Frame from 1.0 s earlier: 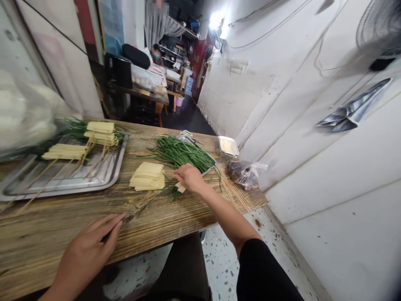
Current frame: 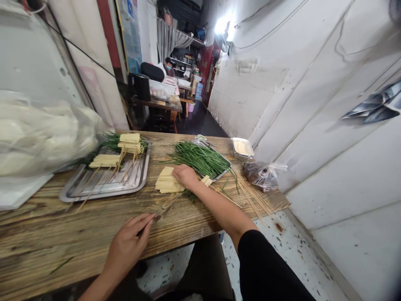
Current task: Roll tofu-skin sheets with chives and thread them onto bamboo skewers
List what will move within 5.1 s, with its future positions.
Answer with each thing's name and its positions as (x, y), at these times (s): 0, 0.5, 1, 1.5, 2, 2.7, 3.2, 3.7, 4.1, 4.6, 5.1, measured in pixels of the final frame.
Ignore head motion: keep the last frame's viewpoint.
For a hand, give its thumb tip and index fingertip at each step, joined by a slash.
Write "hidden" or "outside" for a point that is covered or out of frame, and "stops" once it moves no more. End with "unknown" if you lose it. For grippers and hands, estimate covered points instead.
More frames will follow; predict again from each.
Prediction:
square tofu-skin sheet: (168, 174) (169, 177) (162, 220) stops
small bunch of green chives: hidden hidden hidden hidden hidden (161, 200) (160, 212) (162, 209) (173, 205) (165, 203) (157, 213)
left hand: (152, 222)/(156, 217) (150, 223)/(144, 203) (161, 237)/(166, 228) (159, 234)/(166, 226) (160, 234)/(165, 226) (168, 207)/(169, 191) (166, 211)/(165, 214) (167, 207)/(168, 213) (170, 198)/(172, 203) (170, 193)/(167, 204) (175, 204)/(164, 215)
right hand: (172, 174)/(173, 177) (165, 189)/(165, 192) (217, 163)/(216, 165) (214, 164)/(215, 164) (221, 165)/(221, 167) (172, 199)/(171, 198) (169, 209)/(167, 208) (161, 214)/(166, 212) (165, 202)/(172, 209) (158, 190)/(171, 200) (163, 199)/(174, 206)

